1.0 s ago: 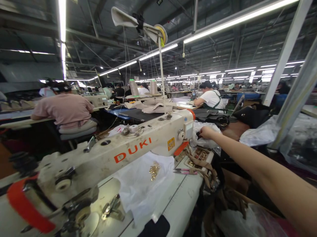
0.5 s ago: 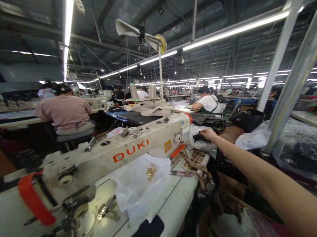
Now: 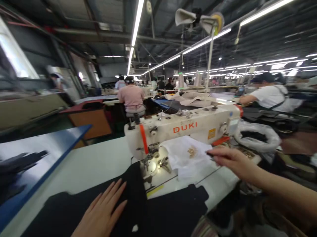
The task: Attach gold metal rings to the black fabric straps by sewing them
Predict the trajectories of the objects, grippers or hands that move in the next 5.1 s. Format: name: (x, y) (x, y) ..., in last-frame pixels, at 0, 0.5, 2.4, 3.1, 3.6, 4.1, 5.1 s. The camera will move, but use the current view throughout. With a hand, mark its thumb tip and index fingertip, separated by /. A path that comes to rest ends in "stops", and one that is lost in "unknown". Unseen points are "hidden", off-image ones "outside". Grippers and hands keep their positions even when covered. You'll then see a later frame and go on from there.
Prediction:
short black fabric strap: (210, 153) (125, 200) (244, 131) hidden hidden hidden hidden
short black fabric strap: hidden hidden hidden (249, 127) (179, 182) (126, 193) (128, 184)
right hand: (214, 158)/(207, 153) (126, 201)/(125, 199) (237, 127)/(238, 127) (247, 125)/(249, 125) (183, 172)/(182, 170) (127, 191)/(132, 190) (189, 153)/(188, 154)

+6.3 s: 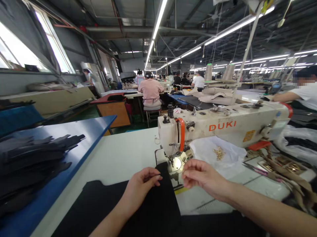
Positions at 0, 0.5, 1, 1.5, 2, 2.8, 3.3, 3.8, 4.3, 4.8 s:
short black fabric strap: (159, 175) (161, 177) (163, 185) (160, 179) (162, 183) (163, 183) (164, 179) (164, 179) (164, 180) (169, 185)
small gold metal ring: (183, 171) (165, 175) (164, 185) (164, 179) (163, 182) (163, 183) (162, 179) (165, 181) (166, 183) (167, 186)
left hand: (161, 177)/(160, 175) (163, 178)/(161, 178) (163, 187)/(159, 183) (160, 175)/(162, 176) (163, 186)/(162, 183) (162, 186)/(161, 185) (162, 182)/(161, 175) (165, 182)/(165, 184) (164, 182)/(165, 185) (166, 186)/(168, 188)
right hand: (183, 172)/(185, 172) (166, 174)/(169, 177) (166, 186)/(166, 183) (164, 179)/(166, 178) (164, 182)/(166, 182) (162, 191)/(166, 185) (168, 179)/(168, 183) (167, 180)/(167, 182) (168, 183)/(165, 182) (173, 188)/(174, 190)

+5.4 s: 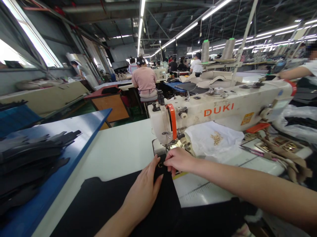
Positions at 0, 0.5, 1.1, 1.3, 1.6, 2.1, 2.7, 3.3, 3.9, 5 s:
large black fabric panel: (124, 209) (124, 209) (124, 209) (127, 205) (126, 202) (130, 198) (130, 192) (131, 191) (131, 191) (133, 187)
short black fabric strap: (163, 161) (165, 164) (166, 164) (166, 167) (165, 168) (166, 169) (166, 167) (166, 163) stops
left hand: (160, 175)/(159, 158) (162, 167)/(166, 167) (163, 165)/(166, 168) (163, 165)/(166, 168) (163, 165)/(166, 167) (163, 165)/(165, 170) (165, 166)/(166, 169) stops
right hand: (166, 166)/(167, 168) (165, 164)/(166, 166) (170, 163)/(170, 165) (176, 180)/(171, 179) (172, 187)/(166, 183) (173, 189)/(166, 184) (172, 189)/(166, 184) (171, 184)/(167, 172) (170, 183)/(166, 171) (170, 182)/(169, 181)

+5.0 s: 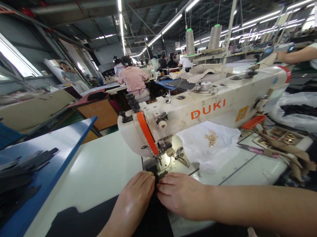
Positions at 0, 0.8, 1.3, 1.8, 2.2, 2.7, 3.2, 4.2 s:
large black fabric panel: (111, 223) (113, 222) (109, 233) outside outside (121, 218) (124, 207) (124, 207)
short black fabric strap: (157, 180) (157, 181) (156, 179) (155, 181) (156, 182) (162, 171) (161, 167) (161, 166)
left hand: (153, 183)/(157, 184) (151, 184)/(158, 182) (153, 183)/(158, 183) (150, 190)/(157, 181) (151, 190)/(158, 181) (157, 179)/(163, 171) (158, 172)/(163, 165) (158, 171)/(162, 165)
right hand: (161, 203)/(162, 200) (162, 203)/(163, 202) (162, 202)/(157, 189) (162, 202)/(158, 190) (161, 201)/(159, 195) (168, 188)/(168, 188) (167, 181)/(169, 182) (166, 179)/(168, 180)

